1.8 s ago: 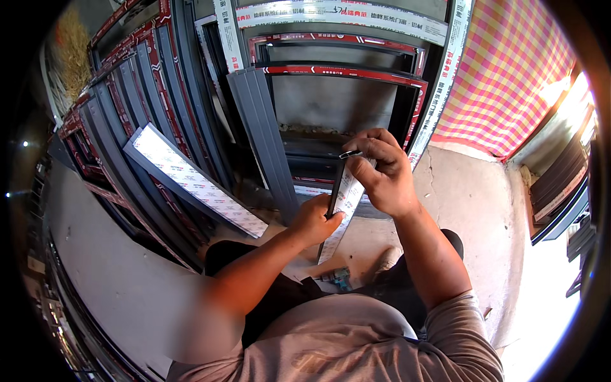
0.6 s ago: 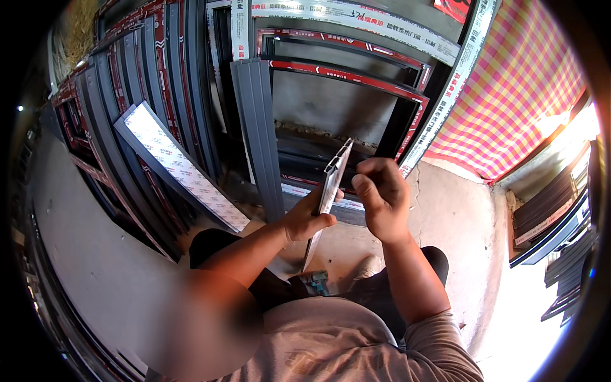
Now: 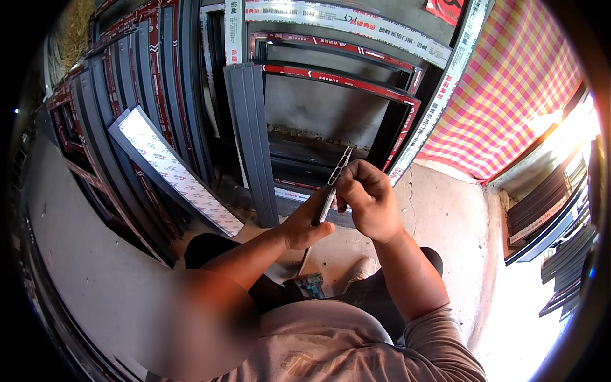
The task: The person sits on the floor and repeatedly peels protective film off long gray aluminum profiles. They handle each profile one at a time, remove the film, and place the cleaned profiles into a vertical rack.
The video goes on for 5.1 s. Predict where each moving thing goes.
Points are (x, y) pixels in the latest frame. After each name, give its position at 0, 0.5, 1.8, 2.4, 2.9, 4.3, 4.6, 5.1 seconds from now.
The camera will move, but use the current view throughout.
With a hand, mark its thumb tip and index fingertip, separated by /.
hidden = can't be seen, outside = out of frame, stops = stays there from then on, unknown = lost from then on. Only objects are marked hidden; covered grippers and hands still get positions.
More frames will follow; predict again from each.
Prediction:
gray aluminum profile: (325, 201) (324, 196) (193, 169) (217, 201) (179, 166) (241, 176) (233, 176) (226, 176)
protective film strip: (331, 197) (338, 201) (293, 210) (382, 220) (471, 341) hidden hidden hidden
left hand: (335, 227)/(340, 195) (326, 220)/(332, 180) (254, 227)/(259, 148) (44, 195)/(67, 132) (42, 168)/(64, 116) (167, 156)/(214, 108) (152, 161)/(195, 113) (146, 163)/(188, 113)
right hand: (339, 180)/(341, 186) (346, 205)/(352, 200) (332, 205)/(335, 199) (470, 232)/(472, 233) (458, 356)/(457, 359) (380, 232)/(385, 231) (340, 236)/(343, 231) (333, 233)/(338, 230)

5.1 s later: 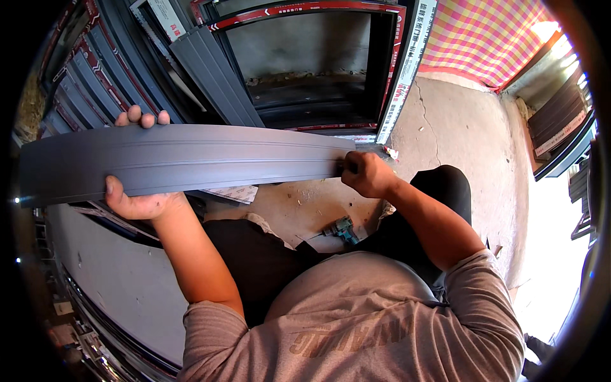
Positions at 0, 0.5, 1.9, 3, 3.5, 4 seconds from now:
gray aluminum profile: (191, 159) (202, 169) (204, 163) (214, 136) (247, 121) (236, 108)
left hand: (106, 187)/(124, 116) (111, 190)/(130, 114) (113, 184)/(130, 113) (216, 128)/(212, 101) (229, 106)/(224, 95) (213, 103)/(212, 104)
right hand: (346, 175)/(351, 170) (350, 175)/(357, 170) (366, 161)/(367, 153) (463, 130)/(462, 133) (469, 245)/(468, 248) (465, 246)/(459, 249)

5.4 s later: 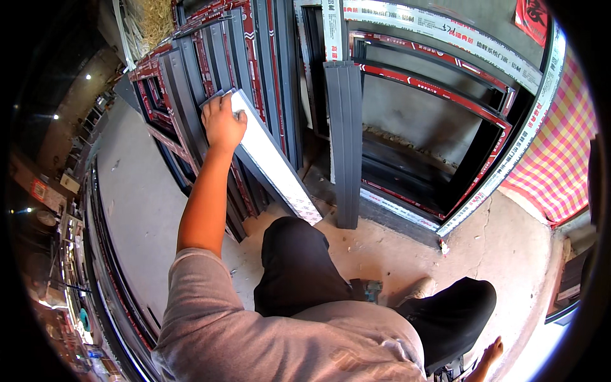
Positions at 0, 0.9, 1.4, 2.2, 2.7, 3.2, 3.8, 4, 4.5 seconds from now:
gray aluminum profile: (269, 160) (399, 198) (400, 220) (401, 217) (405, 217) (399, 208) (402, 203) (405, 194) (330, 157)
protective film strip: hidden (406, 199) (407, 223) (407, 221) (413, 219) (411, 214) (419, 236) (409, 227) (397, 220)
left hand: (238, 111)/(228, 93) (399, 217)/(413, 193) (401, 230)/(418, 208) (410, 230)/(419, 212) (410, 232)/(422, 207) (406, 235)/(419, 198) (398, 243)/(400, 219) (409, 242)/(406, 215) (374, 212)/(389, 147)
right hand: (502, 334)/(493, 344) (442, 198)/(439, 180) (419, 208)/(423, 192) (426, 214)/(431, 182) (431, 204)/(441, 184) (421, 214)/(424, 211) (451, 202)/(437, 203) (408, 232)/(409, 225) (424, 225)/(429, 220)

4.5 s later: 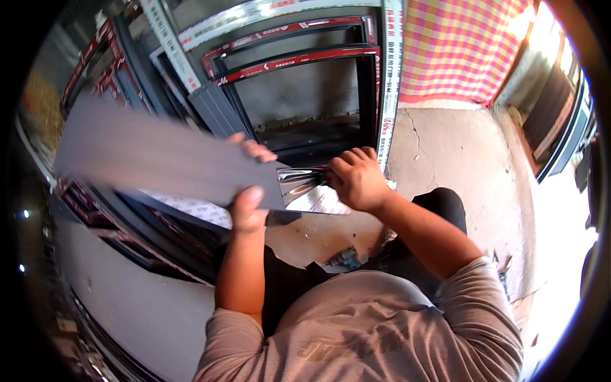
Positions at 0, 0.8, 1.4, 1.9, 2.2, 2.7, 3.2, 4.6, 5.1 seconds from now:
gray aluminum profile: (200, 170) (163, 196) (219, 186) (270, 160) (295, 174) (301, 175) (301, 185) (305, 176) (314, 175)
protective film strip: (307, 186) (512, 172) (525, 294) (483, 263) (495, 267) hidden hidden hidden hidden
protective film strip: hidden hidden hidden (270, 155) (297, 171) (302, 171) (303, 183) (308, 173) (310, 174)
left hand: (252, 191)/(244, 134) (67, 270)/(60, 216) (166, 169)/(193, 139) (283, 174)/(281, 173) (301, 187)/(301, 184) (305, 183)/(305, 178) (313, 190)/(312, 183) (320, 199)/(318, 168) (325, 197)/(329, 173)
right hand: (334, 176)/(336, 170) (523, 236)/(519, 242) (502, 311)/(503, 314) (516, 258)/(513, 262) (515, 255)/(513, 261) (396, 148)/(400, 146) (287, 157)/(278, 142) (309, 150)/(306, 139) (301, 147)/(306, 158)

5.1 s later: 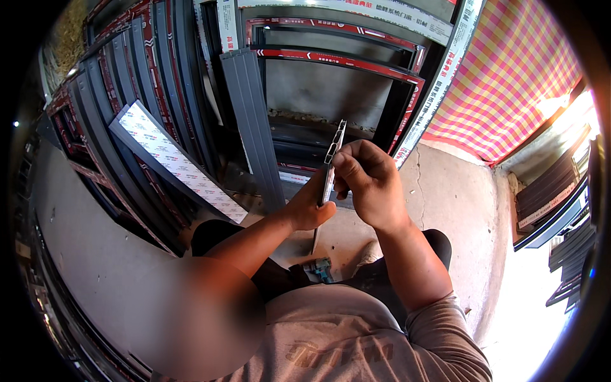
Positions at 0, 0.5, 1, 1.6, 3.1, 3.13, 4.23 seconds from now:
gray aluminum profile: (327, 181) (329, 178) (319, 172) (325, 167) (163, 185) (168, 182) (257, 137)
protective film strip: (330, 181) (339, 171) (333, 167) (355, 197) (456, 317) (453, 320) (438, 333)
left hand: (332, 208)/(342, 185) (335, 207)/(342, 187) (331, 200)/(337, 171) (332, 209)/(329, 183) (39, 170)/(72, 122) (44, 172)/(82, 120) (247, 132)/(244, 131)
right hand: (340, 154)/(338, 167) (371, 152)/(350, 161) (337, 159)/(336, 171) (395, 165)/(380, 166) (483, 316)/(478, 321) (481, 322)/(475, 326) (457, 336)/(452, 339)

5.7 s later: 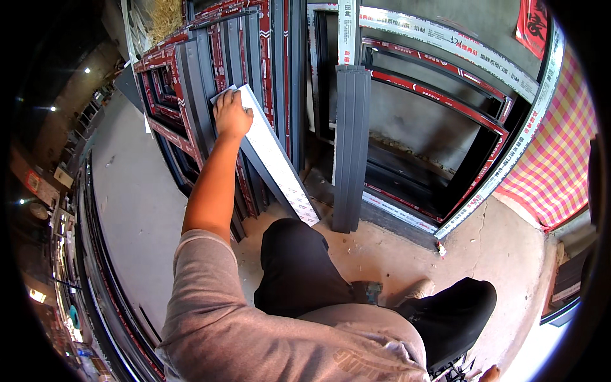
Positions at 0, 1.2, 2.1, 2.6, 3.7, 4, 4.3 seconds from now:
gray aluminum profile: (271, 159) (437, 222) (432, 220) (431, 216) (413, 198) stops
protective film strip: hidden (428, 221) (427, 222) (426, 219) (417, 237) (420, 218) (404, 230)
left hand: (249, 109)/(238, 92) (426, 236)/(442, 188) (425, 237)/(442, 194) (424, 232)/(442, 188) (404, 217)/(413, 184) (410, 224)/(413, 197) (411, 225)/(413, 203)
right hand: (498, 360)/(495, 361) (450, 209)/(447, 186) (445, 212)/(439, 199) (440, 210)/(444, 181) (450, 235)/(446, 239) (435, 223)/(431, 210) (403, 241)/(404, 219)

